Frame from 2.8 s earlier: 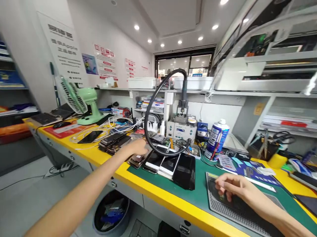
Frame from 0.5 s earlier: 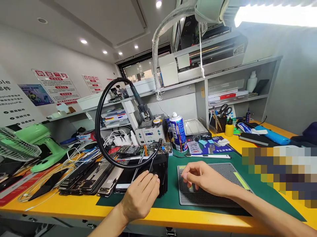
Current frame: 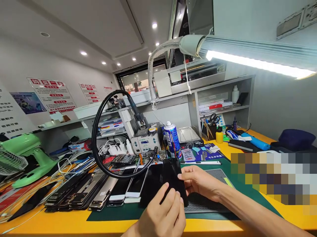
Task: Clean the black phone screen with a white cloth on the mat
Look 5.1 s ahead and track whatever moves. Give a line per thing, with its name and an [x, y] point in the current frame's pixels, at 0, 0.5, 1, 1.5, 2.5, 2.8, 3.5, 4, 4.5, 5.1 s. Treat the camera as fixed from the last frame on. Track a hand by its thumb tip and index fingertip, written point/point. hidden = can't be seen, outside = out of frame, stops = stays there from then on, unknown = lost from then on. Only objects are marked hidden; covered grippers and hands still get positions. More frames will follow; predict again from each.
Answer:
black phone screen: [174, 179] [200, 164] [199, 179] [200, 186] [202, 189] [203, 190] [200, 190] [197, 188] stops
spare black phone screen: [151, 183] [157, 172] [151, 191] [156, 186] [154, 182] [154, 181] [151, 178] stops
left hand: [181, 210]/[183, 204] [166, 167]/[168, 159] [183, 188]/[185, 168] [161, 207]/[169, 170] [158, 202]/[163, 195] [157, 203]/[165, 192] [182, 206]/[185, 177] [183, 200]/[186, 177] [183, 199]/[186, 179] [183, 197]/[186, 175]
right hand: [175, 173]/[182, 179] [191, 159]/[191, 165] [189, 169]/[189, 173] [194, 174]/[187, 179] [195, 177]/[190, 182] [195, 177]/[190, 181] [193, 178]/[186, 182] [198, 172]/[192, 174] [203, 167]/[196, 169] [202, 166]/[198, 168]

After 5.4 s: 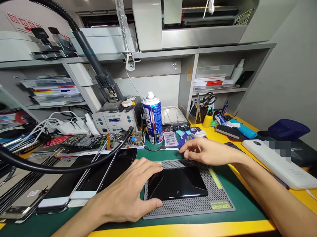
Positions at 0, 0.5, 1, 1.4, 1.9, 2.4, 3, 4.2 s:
white cloth: [201, 134] [201, 134] [201, 133] [197, 136] [175, 179] [165, 214] [191, 184] [167, 173]
left hand: [157, 201]/[164, 171] [153, 202]/[162, 173] [152, 196]/[162, 174] [152, 198]/[161, 172] [159, 199]/[163, 175] [149, 206]/[159, 216] [145, 190]/[153, 184] [147, 200]/[154, 171]
right hand: [186, 155]/[182, 155] [210, 124]/[213, 125] [200, 131]/[200, 127] [198, 133]/[199, 136] [190, 182]/[182, 185] [183, 218]/[168, 220] [194, 174]/[192, 173] [158, 204]/[162, 173]

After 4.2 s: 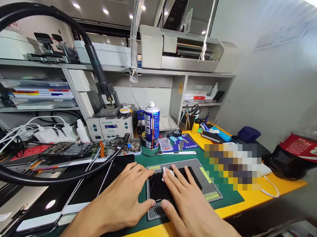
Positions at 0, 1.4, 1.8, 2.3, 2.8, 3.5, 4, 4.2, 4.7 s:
white cloth: [168, 173] [182, 172] [155, 173] [157, 175] [158, 175] [157, 179] [158, 187] [152, 179] [169, 192]
left hand: [151, 201]/[155, 173] [151, 203]/[153, 168] [147, 200]/[154, 169] [149, 203]/[154, 169] [143, 196]/[154, 169] [137, 179]/[151, 165] [138, 177]/[150, 164] [138, 177]/[149, 165] [143, 182]/[154, 170]
right hand: [163, 201]/[162, 174] [179, 195]/[174, 175] [151, 198]/[148, 178] [155, 200]/[150, 179] [157, 199]/[151, 179] [155, 205]/[149, 183] [158, 211]/[152, 190] [149, 203]/[146, 183] [172, 218]/[166, 194]

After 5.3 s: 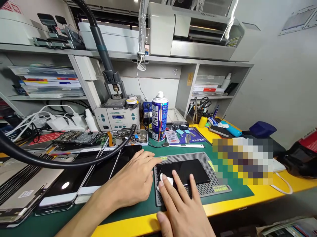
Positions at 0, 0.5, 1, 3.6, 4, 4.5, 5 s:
white cloth: [165, 182] [196, 177] [180, 179] [196, 158] [203, 174] [197, 158] [196, 160]
left hand: [149, 171]/[163, 162] [153, 174]/[166, 161] [160, 185]/[165, 164] [157, 186]/[164, 163] [162, 185]/[167, 164] stops
right hand: [155, 209]/[158, 185] [197, 202]/[190, 179] [172, 203]/[175, 182] [202, 175]/[193, 158] [211, 198]/[200, 172] [199, 172]/[192, 159] [198, 169]/[192, 161]

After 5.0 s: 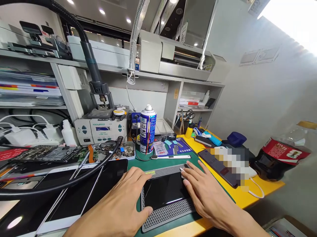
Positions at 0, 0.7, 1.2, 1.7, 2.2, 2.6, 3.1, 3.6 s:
white cloth: [183, 172] [154, 181] [144, 183] [143, 184] [144, 200] [147, 202] [167, 197] [191, 187]
left hand: [149, 207]/[155, 178] [148, 209]/[152, 173] [143, 206]/[153, 175] [134, 194]/[147, 169] [133, 191]/[146, 168] [134, 194]/[150, 176] [136, 196]/[153, 178] [137, 198]/[153, 179]
right hand: [185, 182]/[179, 173] [157, 198]/[149, 186] [147, 206]/[138, 193] [146, 209]/[138, 191] outside/[139, 209] outside/[144, 212] [173, 229]/[164, 202] [198, 214]/[189, 189]

